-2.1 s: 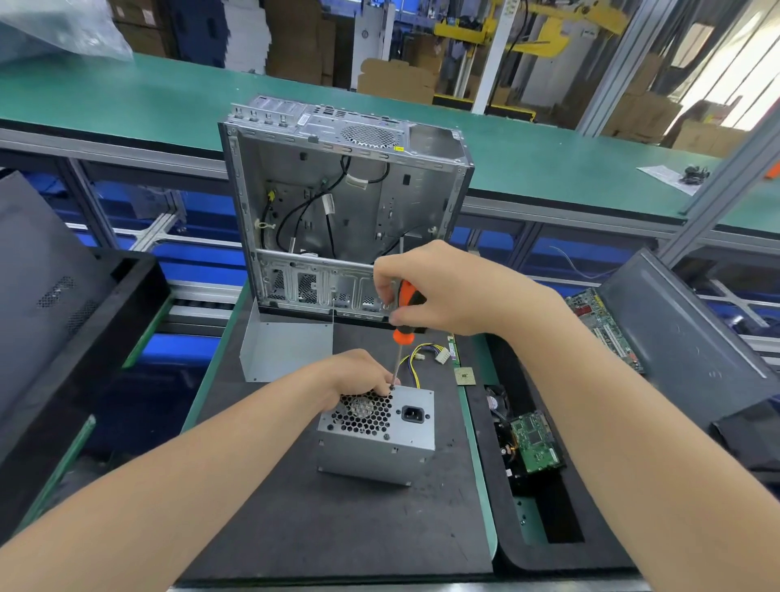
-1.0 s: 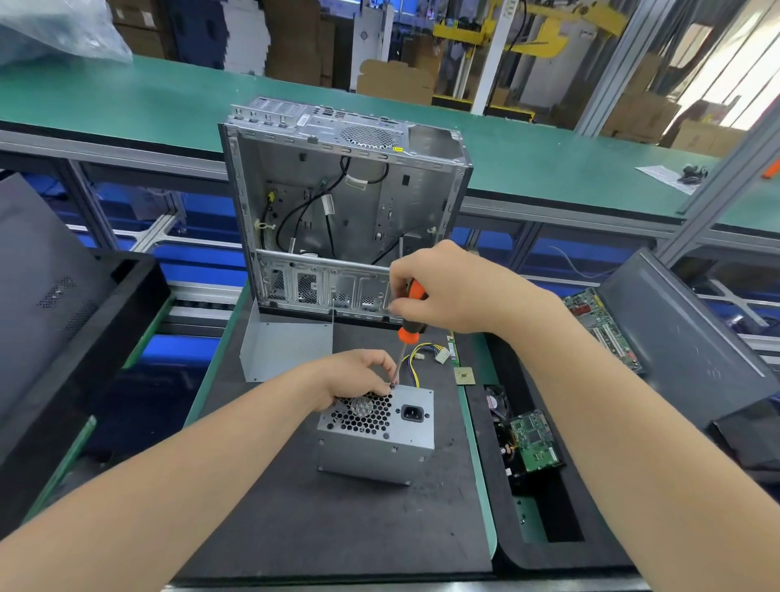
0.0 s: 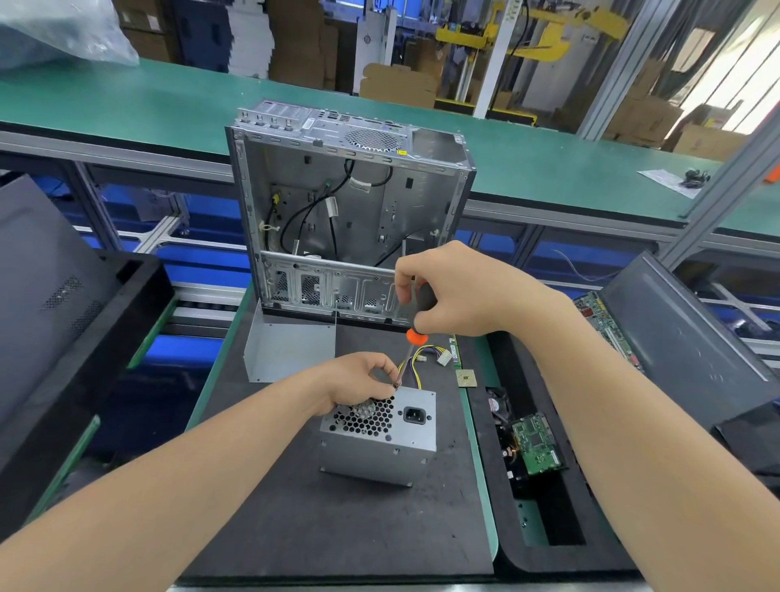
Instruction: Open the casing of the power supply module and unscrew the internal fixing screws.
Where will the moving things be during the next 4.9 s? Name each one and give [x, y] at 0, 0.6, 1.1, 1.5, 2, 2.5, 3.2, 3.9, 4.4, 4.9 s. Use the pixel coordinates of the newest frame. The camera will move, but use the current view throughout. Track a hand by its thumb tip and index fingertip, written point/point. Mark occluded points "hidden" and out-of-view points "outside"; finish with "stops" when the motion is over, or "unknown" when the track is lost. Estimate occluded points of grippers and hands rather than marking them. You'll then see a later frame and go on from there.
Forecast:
orange and black screwdriver: [419, 330] [421, 330] [420, 320] [386, 316] [362, 328] [359, 334] [354, 364] stops
small screw: [397, 388] [400, 387] [391, 370] [311, 371] [279, 417] hidden hidden hidden hidden hidden
left hand: [396, 388]/[398, 385] [400, 385]/[398, 386] [388, 360]/[393, 372] [312, 374]/[311, 375] [272, 423]/[280, 418] [278, 398]/[286, 391] [326, 427]/[328, 401] [325, 426]/[333, 413] stops
right hand: [421, 321]/[409, 303] [423, 321]/[408, 303] [426, 309]/[414, 294] [393, 305]/[382, 291] [366, 322]/[358, 304] [365, 316]/[360, 310] [353, 341]/[352, 336] stops

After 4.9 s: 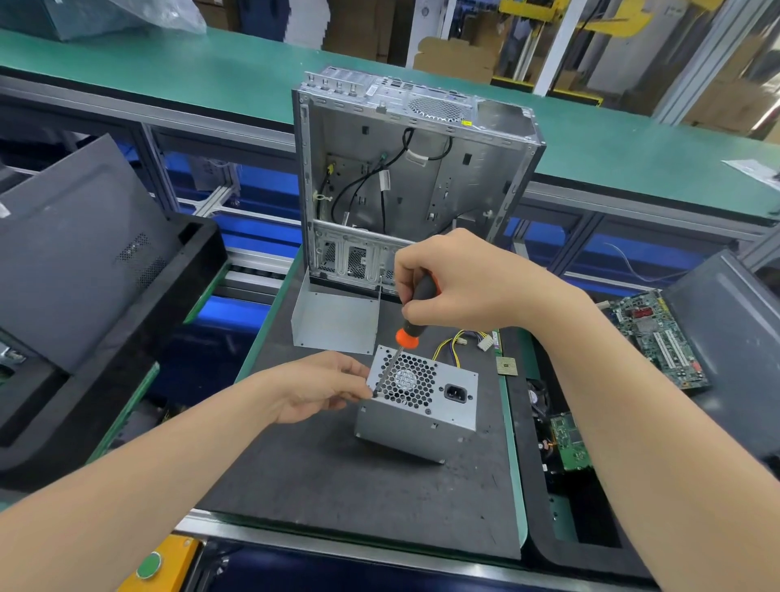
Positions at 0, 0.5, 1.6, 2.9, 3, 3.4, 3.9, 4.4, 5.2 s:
orange and black screwdriver: [409, 332] [397, 334] [379, 339] [395, 330] [390, 329] [394, 331] [389, 330] [397, 331] [401, 327]
left hand: [368, 397]/[375, 388] [368, 398]/[377, 388] [370, 395]/[376, 387] [369, 397]/[380, 392] [369, 397]/[379, 393] [370, 396]/[379, 393] [370, 399]/[377, 391] [372, 396]/[375, 368] [373, 397]/[379, 392]
right hand: [408, 310]/[410, 304] [397, 322]/[393, 310] [396, 331]/[358, 316] [364, 299]/[391, 296] [374, 311]/[378, 303] [355, 306]/[399, 297] [389, 320]/[376, 307] [415, 323]/[382, 308] [395, 302]/[389, 293]

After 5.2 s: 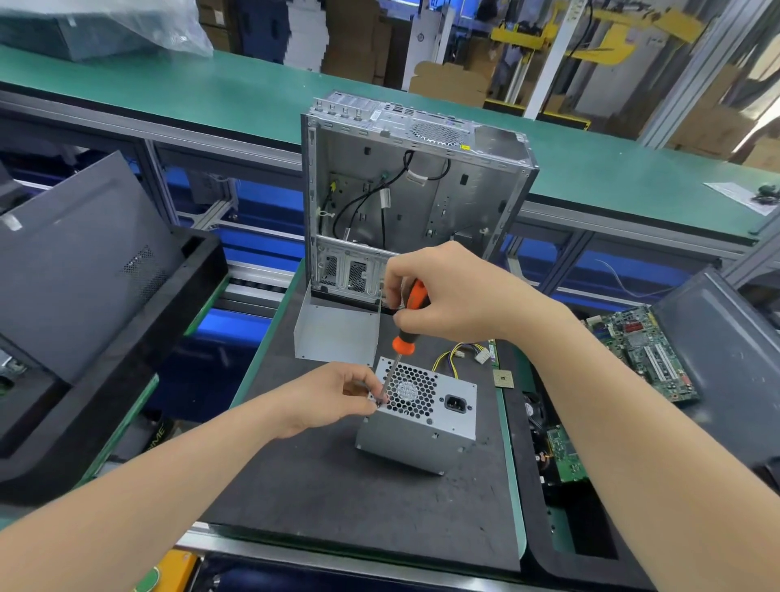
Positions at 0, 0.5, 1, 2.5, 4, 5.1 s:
orange and black screwdriver: [406, 338] [402, 341] [401, 339] [398, 324] [441, 305] [486, 337]
left hand: [375, 408]/[382, 402] [375, 409]/[383, 406] [378, 405]/[384, 403] [378, 392]/[374, 394] [416, 361]/[423, 358] [438, 410]/[420, 386]
right hand: [400, 315]/[394, 306] [394, 317]/[394, 309] [414, 331]/[388, 320] [411, 314]/[390, 302] [426, 287]/[437, 253] [476, 309]/[487, 289]

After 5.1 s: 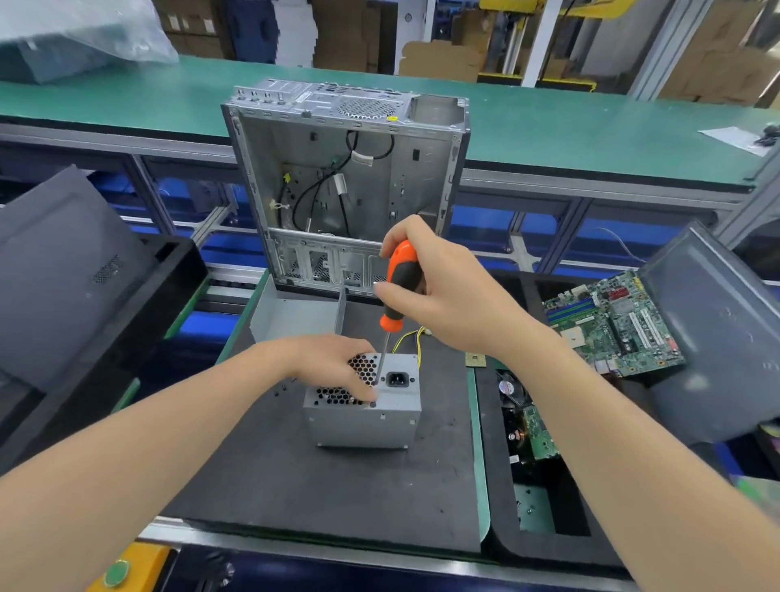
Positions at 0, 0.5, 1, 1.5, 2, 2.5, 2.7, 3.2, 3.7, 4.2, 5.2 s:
orange and black screwdriver: [394, 312] [378, 333] [381, 331] [384, 333] [379, 335] [366, 348] [368, 355] [372, 344] [378, 347] [375, 346] [360, 340]
left hand: [379, 393]/[368, 371] [365, 405]/[374, 369] [365, 403]/[373, 373] [365, 403]/[372, 375] [367, 402]/[378, 365] [371, 400]/[379, 361] [368, 400]/[381, 371] [370, 398]/[379, 357] [370, 400]/[377, 364] [372, 405]/[377, 388] [381, 404]/[363, 401]
right hand: [381, 284]/[390, 261] [369, 303]/[379, 281] [374, 299]/[384, 278] [377, 302]/[386, 281] [372, 313]/[380, 287] [356, 329]/[356, 329] [399, 336]/[358, 355] [358, 333]/[359, 318] [352, 309]/[390, 307] [353, 317]/[375, 310] [362, 341]/[348, 326]

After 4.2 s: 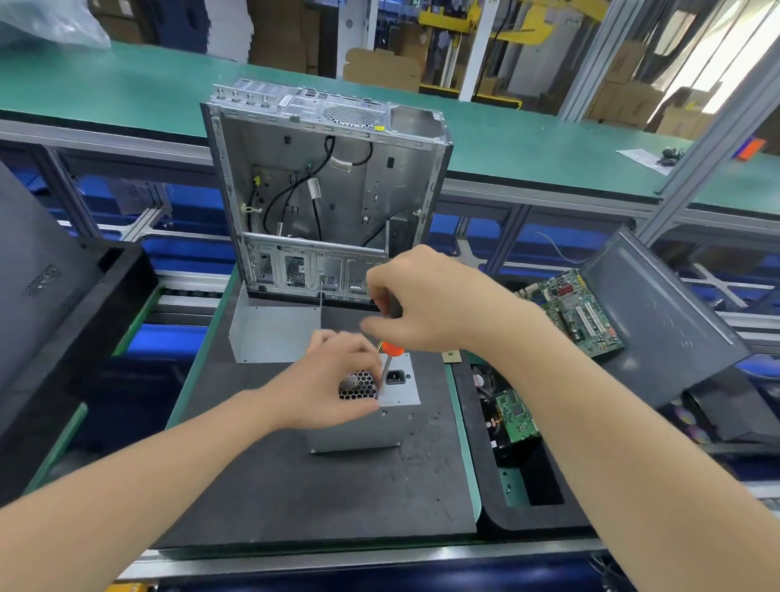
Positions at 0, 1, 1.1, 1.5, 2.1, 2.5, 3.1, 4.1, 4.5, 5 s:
orange and black screwdriver: [392, 345] [380, 341] [384, 339] [383, 340] [377, 345] [391, 338] [381, 342] [388, 336] [393, 336] [404, 323]
left hand: [379, 404]/[382, 387] [386, 402]/[368, 401] [386, 402]/[368, 402] [385, 402]/[367, 402] [384, 402]/[368, 401] [386, 400]/[369, 401] [386, 402]/[368, 400] [388, 394]/[366, 393] [391, 398]/[372, 393] [380, 385]/[373, 384]
right hand: [370, 319]/[390, 311] [381, 341]/[369, 327] [390, 339]/[368, 326] [365, 328]/[370, 318] [359, 330]/[362, 323] [357, 303]/[403, 299] [350, 314]/[377, 312] [382, 313]/[370, 296] [386, 314]/[377, 299] [400, 299]/[399, 281]

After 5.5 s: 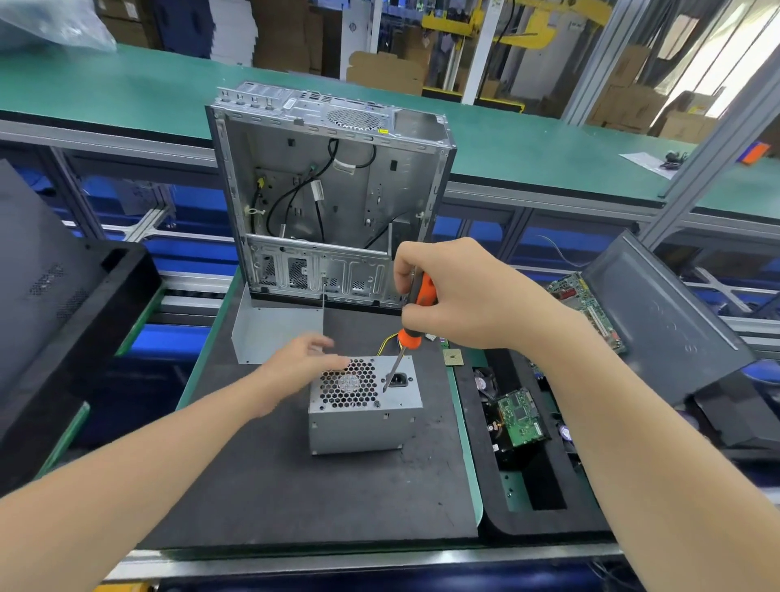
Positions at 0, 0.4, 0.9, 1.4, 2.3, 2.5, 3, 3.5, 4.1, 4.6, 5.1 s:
orange and black screwdriver: [411, 333] [407, 339] [421, 343] [406, 341] [408, 337] [405, 338] [407, 337] [403, 339] [397, 345] [384, 333] [389, 344]
left hand: [352, 363]/[343, 352] [381, 387]/[372, 387] [380, 396]/[388, 399] [384, 387]/[379, 398] [379, 398]/[375, 403] [381, 398]/[377, 401] [378, 397]/[376, 401] [377, 399]/[375, 403] [379, 398]/[375, 394] [379, 397]/[378, 381] [381, 400]/[382, 383]
right hand: [409, 312]/[407, 295] [404, 318]/[402, 301] [420, 323]/[419, 305] [404, 321]/[403, 304] [405, 317]/[404, 301] [404, 316]/[402, 301] [405, 317]/[402, 301] [400, 318]/[396, 302] [390, 326]/[384, 307] [358, 331]/[378, 315] [350, 317]/[383, 301]

